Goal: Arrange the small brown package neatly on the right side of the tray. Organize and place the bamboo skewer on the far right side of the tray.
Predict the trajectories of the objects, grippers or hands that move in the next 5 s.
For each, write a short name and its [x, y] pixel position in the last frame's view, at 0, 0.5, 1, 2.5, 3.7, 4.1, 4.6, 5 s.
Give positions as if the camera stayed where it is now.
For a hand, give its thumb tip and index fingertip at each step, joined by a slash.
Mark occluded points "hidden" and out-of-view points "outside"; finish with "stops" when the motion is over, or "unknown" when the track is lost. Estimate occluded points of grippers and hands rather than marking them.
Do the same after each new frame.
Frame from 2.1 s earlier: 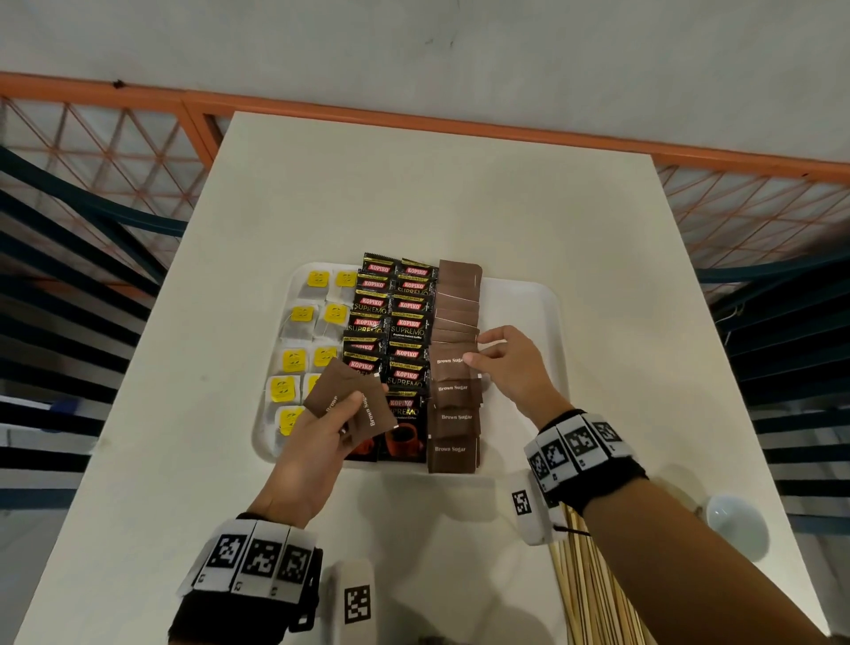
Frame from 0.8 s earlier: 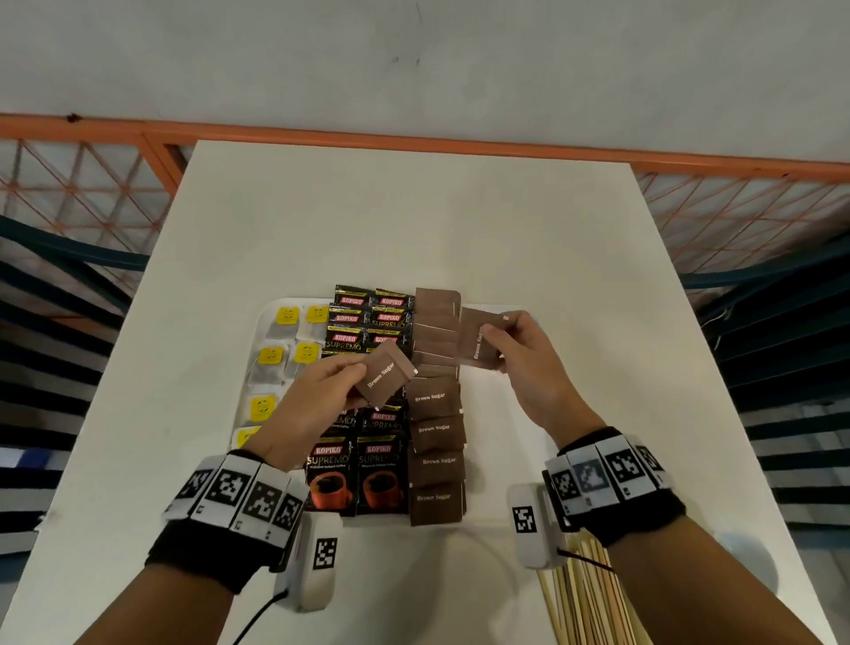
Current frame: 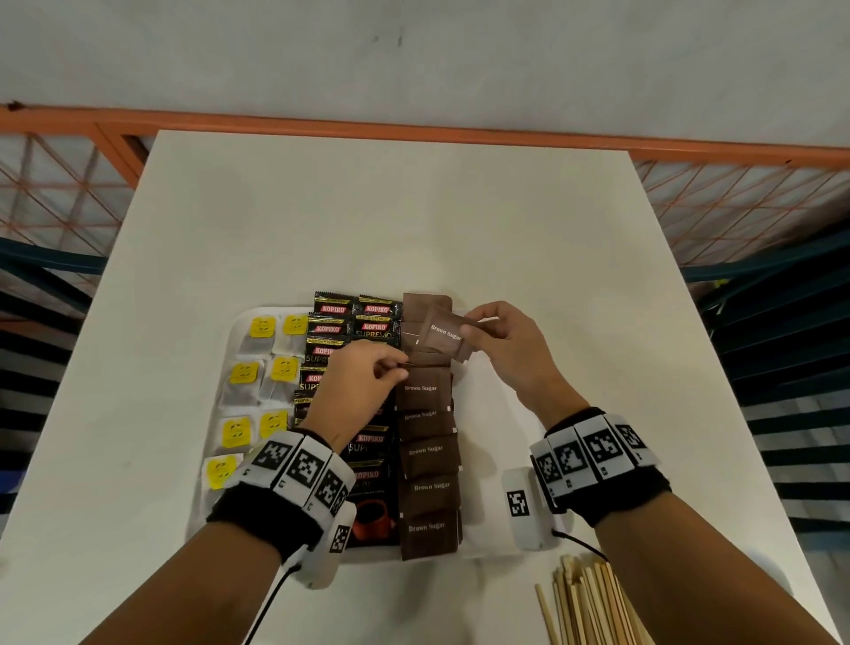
brown sugar packet: [448, 334] [418, 345] [423, 341] [436, 370] stops
bundle of bamboo skewers: [594, 613] [594, 613] [594, 613] [577, 551] [528, 553] [529, 551] [531, 547] [533, 553]
left hand: [403, 367]/[406, 350] [335, 398]/[346, 389] [281, 538]/[296, 527] outside [629, 618]/[605, 582] [613, 614]/[595, 583] [631, 620]/[591, 574] [630, 626]/[613, 592]
right hand: [463, 327]/[467, 320] [433, 334]/[433, 325] [452, 319]/[434, 316] outside/[688, 603] [567, 630]/[602, 603] [569, 621]/[593, 601] [573, 625]/[600, 595] [578, 626]/[597, 599]

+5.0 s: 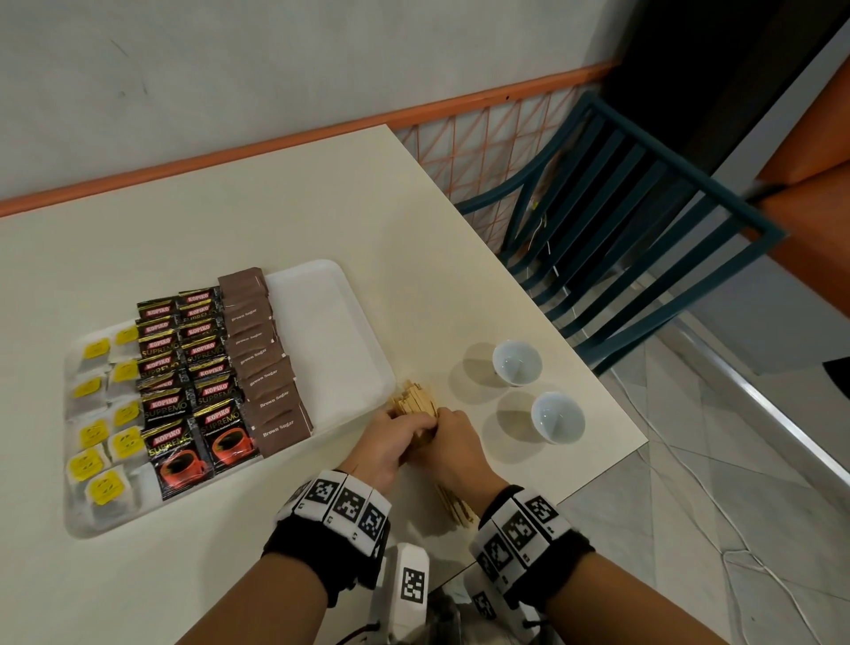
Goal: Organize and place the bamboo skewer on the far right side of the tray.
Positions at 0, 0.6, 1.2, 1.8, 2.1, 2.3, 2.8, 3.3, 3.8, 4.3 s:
bundle of bamboo skewers: [429, 448] [430, 370] [426, 382] hidden hidden hidden [452, 356] [456, 375] [418, 371] [353, 343]
single bamboo skewer: hidden hidden hidden hidden hidden [335, 392] [374, 386] [386, 356] [393, 349] [312, 398]
left hand: [435, 419]/[430, 409] [455, 371]/[414, 303] [441, 365]/[436, 345] [442, 366]/[445, 357] [451, 354]/[448, 343] [448, 350]/[452, 341] [351, 365]/[361, 360] [380, 377]/[377, 368] [385, 380]/[395, 348] [268, 368]/[311, 365]
right hand: [406, 439]/[423, 420] [398, 390]/[413, 355] [401, 389]/[403, 387] [399, 382]/[395, 385] [399, 370]/[398, 366] [400, 370]/[398, 371] [428, 366]/[440, 356] [427, 375]/[438, 370] [386, 361]/[387, 360] [319, 341]/[333, 330]

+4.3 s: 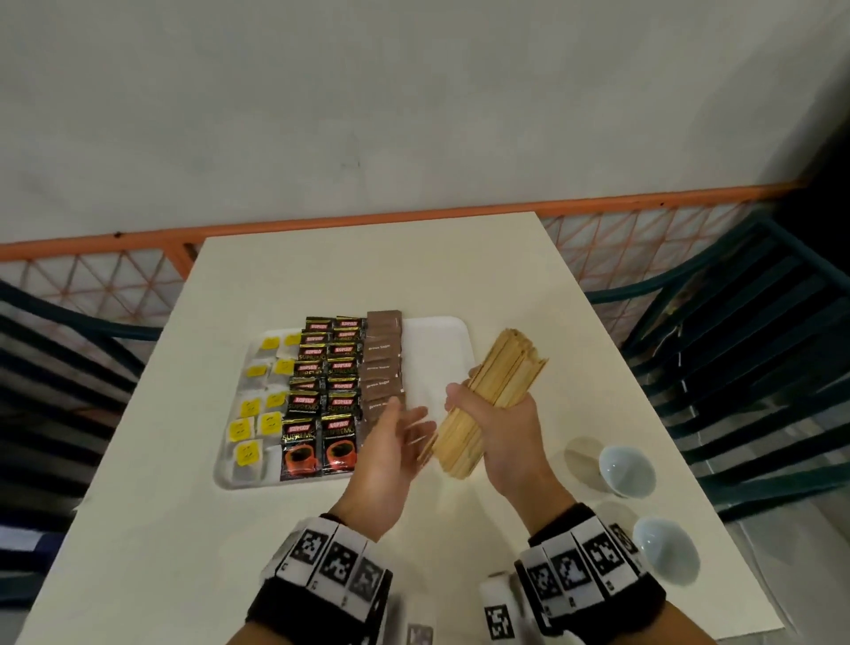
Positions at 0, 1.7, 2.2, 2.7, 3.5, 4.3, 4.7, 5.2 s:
bundle of bamboo skewers: [487, 402] hidden [383, 469] [376, 494] [445, 415] [443, 387] stops
left hand: [400, 399]/[432, 407] [404, 458]/[413, 443] [403, 458]/[396, 418] [370, 455]/[381, 447] [441, 383]/[453, 397] [426, 368]/[438, 368] [415, 376]/[423, 376] [449, 347]/[449, 335]

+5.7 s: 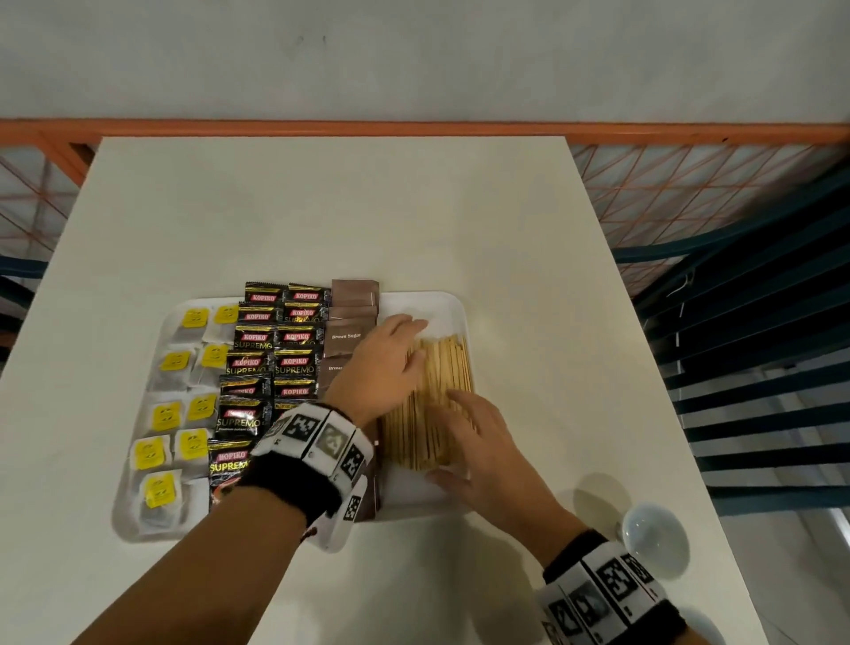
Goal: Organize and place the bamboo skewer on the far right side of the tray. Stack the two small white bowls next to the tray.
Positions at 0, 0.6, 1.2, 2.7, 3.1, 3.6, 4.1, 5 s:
bundle of bamboo skewers: [425, 402] [361, 251] stops
white tray with sachets: [305, 406] [319, 406] [315, 411] [265, 253] stops
small white bowl: [656, 540] [656, 540] [656, 540] [656, 540] [656, 540] [656, 540] [657, 540] [452, 417]
small white bowl: [701, 626] [701, 626] [701, 626] [701, 626] [701, 626] [701, 626] [671, 632] [612, 428]
left hand: [423, 343]/[428, 311] [128, 521]/[118, 495] [123, 539]/[130, 504] [132, 343]/[127, 322] [140, 382]/[118, 349] [403, 514]/[423, 502] [666, 584]/[693, 506] [486, 447]/[457, 380]
right hand: [427, 476]/[430, 403] [488, 494]/[482, 479] [465, 520]/[464, 483] [386, 322]/[398, 300] [388, 364]/[405, 338] [532, 579]/[527, 561] outside/[687, 587] [621, 488]/[589, 386]

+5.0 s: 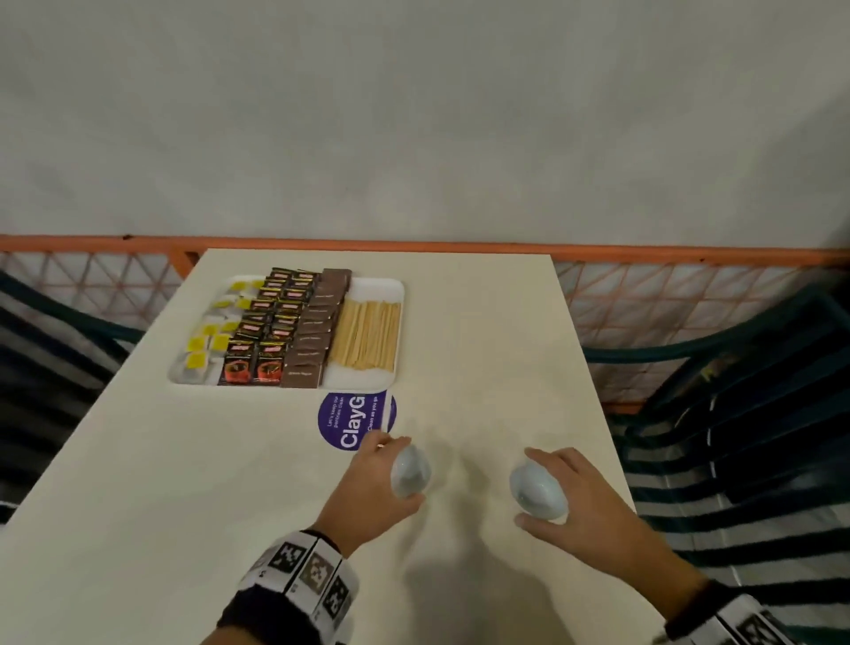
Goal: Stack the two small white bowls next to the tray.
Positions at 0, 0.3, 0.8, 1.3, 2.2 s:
small white bowl: [409, 471] [411, 399] [423, 357] [419, 346] [420, 346]
small white bowl: [538, 491] [487, 364] [431, 305] [418, 305] [418, 299]
left hand: [426, 495]/[412, 436] [425, 412]/[411, 364] [438, 367]/[410, 319] [435, 350]/[408, 314] [434, 353]/[409, 319]
right hand: [514, 528]/[521, 451] [474, 396]/[479, 345] [424, 327]/[436, 287] [416, 327]/[422, 284] [417, 324]/[431, 278]

